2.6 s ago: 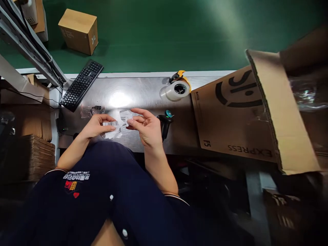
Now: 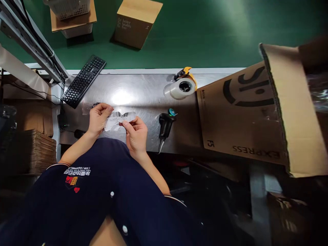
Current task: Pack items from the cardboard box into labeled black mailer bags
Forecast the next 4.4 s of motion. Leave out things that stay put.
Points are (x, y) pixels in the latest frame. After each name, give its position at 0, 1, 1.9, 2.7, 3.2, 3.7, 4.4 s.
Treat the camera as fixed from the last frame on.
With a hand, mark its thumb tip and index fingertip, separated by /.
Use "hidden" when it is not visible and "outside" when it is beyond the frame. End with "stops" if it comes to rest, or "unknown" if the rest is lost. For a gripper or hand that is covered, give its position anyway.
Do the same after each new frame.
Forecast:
larger torn white barcode label piece: (113, 121) (114, 122) (116, 119) (119, 123) (117, 124) stops
left hand: (115, 106)/(111, 111) (122, 114)/(116, 114) (121, 111)/(118, 113) (117, 131)/(120, 126) (117, 132)/(120, 128) (121, 133)/(123, 125) (120, 134)/(122, 126)

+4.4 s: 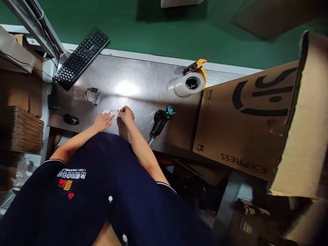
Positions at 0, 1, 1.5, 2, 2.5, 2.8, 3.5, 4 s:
left hand: (111, 123)/(114, 115) (107, 118)/(114, 116) (110, 120)/(115, 116) stops
right hand: (120, 113)/(120, 111) (118, 111)/(117, 112) (119, 112)/(118, 113) (119, 111)/(118, 112) (120, 111)/(118, 112) (120, 111)/(118, 112) (122, 118)/(120, 113) (119, 120)/(118, 114)

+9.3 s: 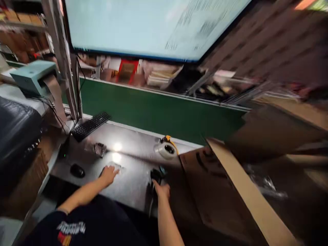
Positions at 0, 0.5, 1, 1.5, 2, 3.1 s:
black handheld barcode scanner: (156, 179) (142, 178) (129, 177) (130, 174) (129, 171) (141, 174)
left hand: (113, 176)/(118, 171) (111, 174)/(109, 173) (111, 176)/(117, 170) stops

